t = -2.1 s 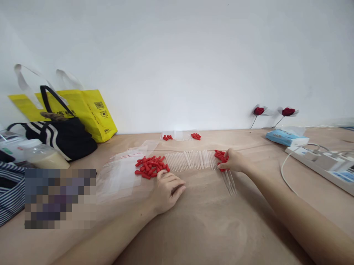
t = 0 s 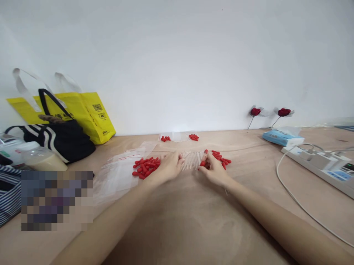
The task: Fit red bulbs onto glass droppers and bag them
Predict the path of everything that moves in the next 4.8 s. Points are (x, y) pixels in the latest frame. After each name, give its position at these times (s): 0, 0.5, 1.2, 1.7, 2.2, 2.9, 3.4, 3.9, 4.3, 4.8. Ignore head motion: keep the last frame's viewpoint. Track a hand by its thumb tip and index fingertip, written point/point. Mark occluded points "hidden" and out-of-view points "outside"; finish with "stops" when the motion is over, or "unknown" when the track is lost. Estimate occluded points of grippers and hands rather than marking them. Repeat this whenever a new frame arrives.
red rubber bulb: (203, 163) (194, 179) (192, 182) (195, 185) (195, 183) (193, 184) (192, 181) (191, 179) (200, 158) (222, 160)
glass dropper tube: (184, 158) (180, 181) (180, 183) (181, 186) (182, 184) (180, 183) (180, 182) (180, 180) (187, 173) (228, 179)
left hand: (182, 161)/(182, 164) (176, 183)/(180, 183) (174, 182)/(180, 183) (175, 184)/(181, 186) (177, 185)/(183, 186) (176, 182)/(182, 184) (177, 181)/(182, 183) (177, 181)/(182, 182) (178, 184)/(184, 180) (180, 186)/(186, 186)
right hand: (201, 168)/(201, 163) (192, 184)/(189, 179) (191, 185)/(186, 184) (187, 188)/(186, 188) (187, 185)/(187, 187) (189, 187)/(186, 185) (187, 184)/(185, 183) (186, 183)/(184, 181) (196, 161)/(197, 153) (221, 165)/(222, 157)

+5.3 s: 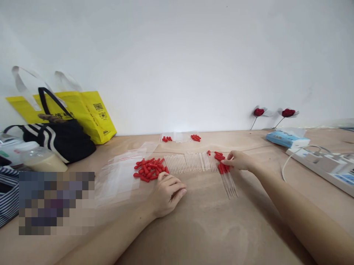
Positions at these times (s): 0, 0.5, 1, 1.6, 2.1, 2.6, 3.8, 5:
red rubber bulb: (209, 153) (209, 153) (210, 151) (204, 193) (201, 196) (193, 179) (195, 187) (200, 184)
glass dropper tube: hidden hidden hidden hidden (194, 153) (182, 181) (185, 187) (186, 185)
left hand: (185, 190)/(188, 190) (184, 191)/(188, 191) (186, 169)/(188, 169) (203, 158)/(199, 157) (195, 154)/(194, 157) (179, 182)/(182, 181) (180, 187)/(185, 188) (180, 185)/(183, 188)
right hand: (221, 161)/(226, 162) (213, 152)/(209, 155) (211, 153)/(210, 155) (206, 197)/(200, 194) (202, 197)/(199, 196) (193, 180)/(187, 179) (190, 190)/(187, 190) (192, 188)/(193, 186)

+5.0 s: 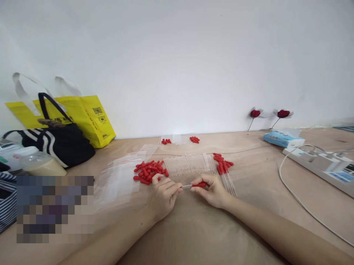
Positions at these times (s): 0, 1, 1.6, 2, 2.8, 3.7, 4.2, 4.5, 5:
red rubber bulb: (199, 185) (196, 174) (217, 159) (216, 163) (215, 165) hidden hidden hidden hidden
glass dropper tube: (186, 186) (184, 184) (221, 179) (222, 181) (221, 183) hidden hidden hidden hidden
red rubber bulb: hidden hidden hidden hidden (222, 153) (199, 155) (190, 177) (190, 178) (193, 185)
glass dropper tube: hidden hidden hidden hidden hidden (182, 174) (179, 177) (179, 178) (182, 185)
left hand: (180, 187)/(183, 190) (182, 188)/(186, 190) (184, 190)/(187, 193) (184, 189)/(187, 193) (208, 158)/(202, 156) (180, 175)/(184, 174) (174, 180)/(180, 179) (174, 181)/(181, 178) (174, 187)/(183, 185)
right hand: (191, 190)/(193, 188) (190, 182)/(189, 181) (219, 165)/(217, 153) (218, 166)/(214, 158) (219, 153)/(219, 155) (199, 156)/(196, 156) (190, 179)/(184, 178) (188, 181)/(184, 180) (187, 189)/(184, 187)

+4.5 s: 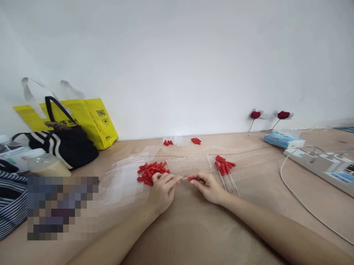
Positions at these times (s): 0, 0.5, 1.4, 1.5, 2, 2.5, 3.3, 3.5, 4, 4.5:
red rubber bulb: (192, 179) (196, 185) (196, 183) (196, 183) (197, 169) (217, 164) (216, 166) (216, 166) hidden hidden
glass dropper tube: (183, 178) (185, 185) (185, 183) (185, 183) (189, 181) (222, 180) (222, 182) (222, 182) hidden hidden
red rubber bulb: hidden hidden hidden hidden hidden hidden (224, 154) (219, 154) (183, 183) (184, 187)
left hand: (177, 182)/(184, 179) (177, 187)/(186, 186) (184, 184)/(185, 185) (184, 184)/(185, 185) (188, 186)/(190, 186) (189, 190)/(191, 191) (189, 191)/(191, 194) (188, 191)/(190, 194) (186, 186)/(187, 184) (185, 187)/(188, 186)
right hand: (191, 182)/(187, 180) (190, 189)/(187, 187) (190, 185)/(189, 185) (191, 186)/(189, 186) (195, 171)/(195, 172) (219, 166)/(219, 156) (219, 157)/(222, 160) (218, 153)/(222, 157) (186, 179)/(188, 183) (207, 158)/(210, 158)

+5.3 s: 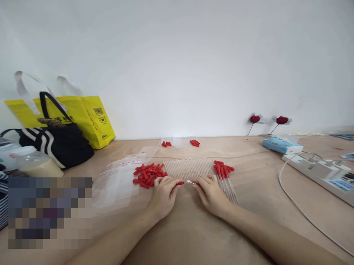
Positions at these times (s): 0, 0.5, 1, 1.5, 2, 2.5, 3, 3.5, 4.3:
red rubber bulb: (180, 183) (179, 186) (182, 192) (184, 195) (183, 191) (182, 190) (226, 160) (228, 166) hidden
glass dropper tube: (192, 183) (191, 188) (192, 192) (193, 197) (193, 190) (193, 188) (232, 179) (234, 185) hidden
left hand: (179, 185)/(184, 184) (182, 187)/(185, 187) (185, 192)/(186, 194) (187, 194)/(187, 199) (185, 193)/(187, 192) (184, 191)/(187, 188) (179, 187)/(181, 184) (180, 189)/(181, 191) (184, 185)/(188, 181)
right hand: (196, 186)/(191, 187) (192, 191)/(190, 191) (195, 193)/(188, 192) (195, 194)/(189, 197) (196, 191)/(191, 190) (196, 187)/(194, 188) (228, 171)/(227, 160) (226, 167)/(228, 164) (208, 163)/(209, 166)

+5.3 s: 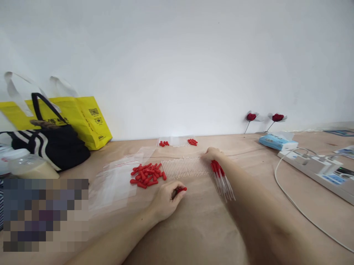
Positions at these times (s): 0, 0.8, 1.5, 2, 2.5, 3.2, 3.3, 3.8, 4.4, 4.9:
glass dropper tube: (205, 162) (198, 151) (190, 185) (188, 187) (188, 187) (189, 191) (189, 191) (190, 187) (190, 195) (190, 192)
glass dropper with red bulb: (215, 172) (201, 174) (193, 177) stops
right hand: (200, 158)/(205, 156) (198, 155)/(195, 156) (194, 190)/(188, 185) (196, 193)/(189, 191) (197, 191)/(188, 186) (196, 194)/(190, 194) (194, 192)/(189, 191) (197, 187)/(191, 186) (196, 194)/(190, 194) (195, 192)/(189, 191)

